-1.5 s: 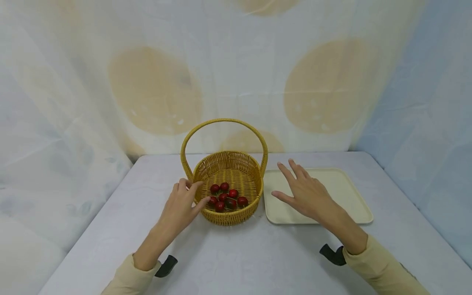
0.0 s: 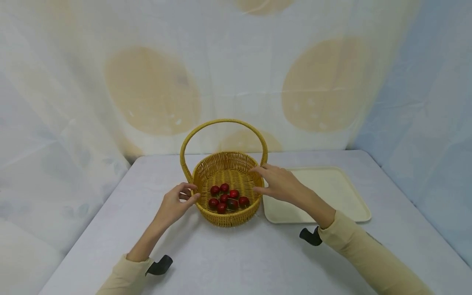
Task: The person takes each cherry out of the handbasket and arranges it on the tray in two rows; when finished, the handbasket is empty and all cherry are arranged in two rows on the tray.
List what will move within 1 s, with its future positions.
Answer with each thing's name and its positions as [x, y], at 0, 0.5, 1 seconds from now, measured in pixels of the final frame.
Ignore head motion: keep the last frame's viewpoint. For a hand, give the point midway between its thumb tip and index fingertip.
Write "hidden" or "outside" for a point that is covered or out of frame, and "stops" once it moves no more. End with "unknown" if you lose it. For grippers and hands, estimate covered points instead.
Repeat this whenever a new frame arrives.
right hand: [252, 182] [246, 193] [243, 197]

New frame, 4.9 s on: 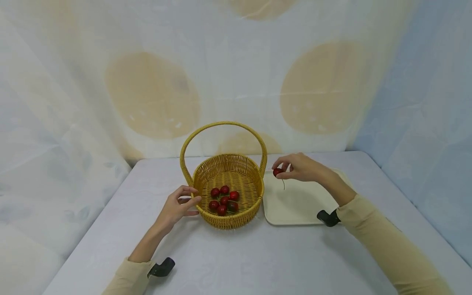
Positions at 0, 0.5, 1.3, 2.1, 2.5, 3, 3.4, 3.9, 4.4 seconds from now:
dark red cherry: [278, 172] [273, 174] [269, 177] [269, 178] [269, 178] [269, 178] [269, 178] hidden hidden
right hand: [276, 174] [271, 176] [267, 177] [269, 173] [272, 170] [272, 174] [261, 181] [243, 187] [234, 191]

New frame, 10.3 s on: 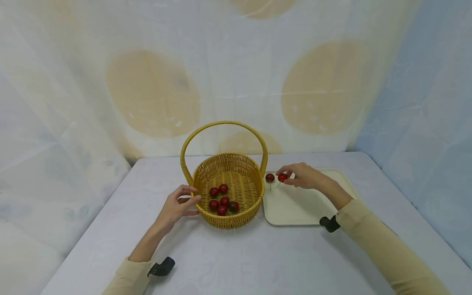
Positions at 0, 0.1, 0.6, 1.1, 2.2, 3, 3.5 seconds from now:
right hand: [282, 179] [281, 178] [278, 177] [279, 178] [282, 172] [263, 178] [246, 186]

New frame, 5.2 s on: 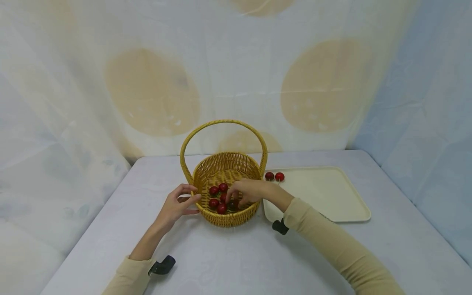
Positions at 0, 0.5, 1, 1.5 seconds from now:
dark red cherry: [233, 205] [233, 204] [232, 203] [236, 193]

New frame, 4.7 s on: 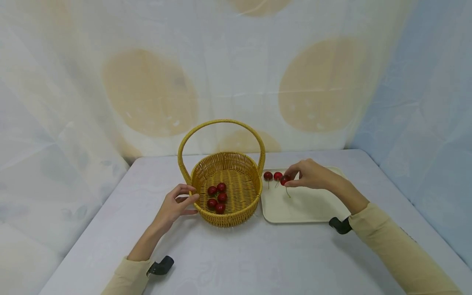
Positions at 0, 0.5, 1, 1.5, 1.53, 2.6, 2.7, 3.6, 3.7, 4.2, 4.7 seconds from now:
right hand: [286, 183] [288, 182] [290, 178] [288, 178] [288, 177] [291, 169] [289, 168] [265, 174] [263, 176] [253, 181] [244, 185]

